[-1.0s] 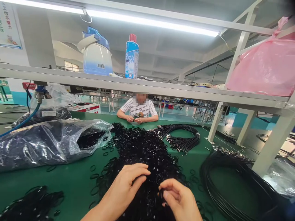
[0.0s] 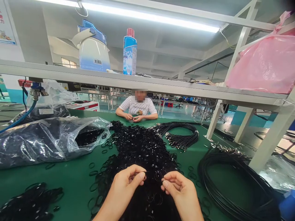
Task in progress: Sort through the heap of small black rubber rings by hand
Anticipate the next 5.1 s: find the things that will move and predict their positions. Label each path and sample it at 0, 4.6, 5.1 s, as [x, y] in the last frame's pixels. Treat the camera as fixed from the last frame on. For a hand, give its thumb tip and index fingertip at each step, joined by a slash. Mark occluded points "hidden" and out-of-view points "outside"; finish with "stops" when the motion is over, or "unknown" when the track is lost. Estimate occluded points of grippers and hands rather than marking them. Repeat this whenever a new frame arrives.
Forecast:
bunch of black rubber rings: hidden [123, 179] [136, 183]
left hand: [146, 174]/[147, 177] [131, 158]/[134, 169] [148, 163]/[144, 180]

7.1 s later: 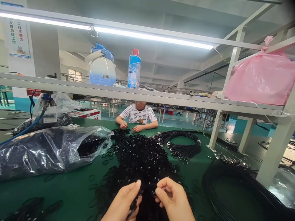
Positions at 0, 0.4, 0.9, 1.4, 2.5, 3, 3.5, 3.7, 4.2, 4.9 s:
bunch of black rubber rings: [134, 203] [135, 202] [127, 201] [127, 196] [131, 205] [136, 201] [134, 199] [135, 201] [135, 204] [137, 205]
left hand: [145, 178]/[138, 198] [145, 179]/[142, 196] [140, 174]/[141, 182] [137, 174]/[140, 179] [150, 189]/[147, 195] [152, 192]/[151, 197] [150, 189]/[145, 194] [151, 189]/[145, 193] [147, 189]/[147, 189] [149, 195]/[149, 207]
right hand: [156, 188]/[156, 192] [157, 188]/[155, 184] [157, 192]/[152, 185] [159, 192]/[152, 185] [166, 203]/[158, 202] [155, 193]/[157, 195] [158, 189]/[156, 187] [151, 199]/[151, 194] [156, 193]/[157, 196] [152, 196]/[149, 199]

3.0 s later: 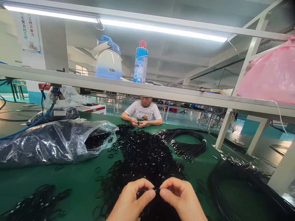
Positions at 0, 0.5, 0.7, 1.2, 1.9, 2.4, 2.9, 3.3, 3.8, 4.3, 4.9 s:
bunch of black rubber rings: [141, 196] [139, 194] [140, 196] [139, 199] [142, 200] [143, 202] [143, 201] [140, 198] [142, 209] [144, 205] [140, 207]
left hand: [157, 188]/[156, 193] [156, 186]/[150, 190] [156, 186]/[150, 189] [152, 185]/[152, 185] [154, 192]/[154, 203] [156, 197]/[153, 207] [157, 197]/[152, 203] [152, 196]/[149, 201] [151, 180]/[153, 194] [154, 183]/[156, 200] [152, 190]/[157, 195]
right hand: [160, 189]/[162, 192] [163, 186]/[161, 183] [156, 196]/[156, 191] [162, 189]/[162, 193] [156, 193]/[154, 195] [159, 195]/[156, 200] [159, 197]/[155, 202] [165, 190]/[161, 196] [152, 208]/[147, 202] [159, 190]/[157, 192] [169, 186]/[159, 184]

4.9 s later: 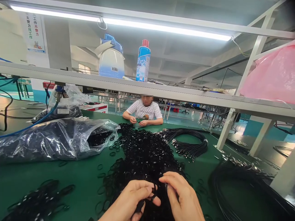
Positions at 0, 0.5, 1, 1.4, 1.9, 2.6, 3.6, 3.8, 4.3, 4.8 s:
bunch of black rubber rings: [141, 203] [142, 206] [141, 203] [141, 201] [144, 202] [143, 192] [146, 190] [144, 188] [145, 187] [136, 175]
small black rubber ring: hidden hidden hidden hidden hidden hidden [165, 195] [168, 186] [154, 200] [161, 196]
left hand: [153, 187]/[158, 193] [151, 189]/[157, 191] [152, 181]/[152, 191] [150, 172]/[154, 181] [150, 174]/[152, 178] [155, 178]/[154, 183] [153, 181]/[153, 182] [152, 180]/[152, 182] [152, 178]/[150, 179] [146, 169]/[145, 174]
right hand: [170, 184]/[160, 182] [162, 195]/[157, 197] [173, 179]/[168, 182] [172, 184]/[161, 184] [159, 189]/[157, 196] [165, 184]/[162, 182] [159, 188]/[158, 186] [163, 184]/[162, 183] [149, 195]/[150, 195] [153, 191]/[156, 195]

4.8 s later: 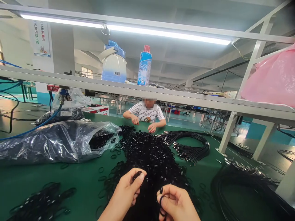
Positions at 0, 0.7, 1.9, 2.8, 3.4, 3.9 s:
bunch of black rubber rings: [137, 179] [147, 192] [150, 212] [149, 208] [147, 194] [155, 197]
small black rubber ring: [162, 200] [160, 203] [165, 198] [155, 219] [168, 200] [165, 198]
left hand: [147, 172]/[146, 177] [156, 192]/[158, 197] [150, 178]/[161, 180] [143, 170]/[153, 172] [149, 211]/[156, 175] [157, 194]/[160, 180]
right hand: [154, 195]/[157, 199] [154, 198]/[158, 203] [166, 193]/[160, 194] [160, 212]/[152, 207] [167, 193]/[155, 189] [162, 192]/[157, 188]

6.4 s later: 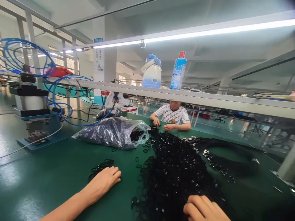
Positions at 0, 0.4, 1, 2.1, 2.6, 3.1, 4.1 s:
small clump of black rubber rings: [101, 170] [118, 158] [212, 193] [195, 183] [197, 189] [193, 192] [190, 191]
left hand: [123, 178]/[118, 184] [122, 145]/[121, 153] [204, 173]/[202, 188] [198, 185]/[189, 185] [199, 184]/[189, 190] [191, 177]/[190, 183] [187, 169]/[191, 182]

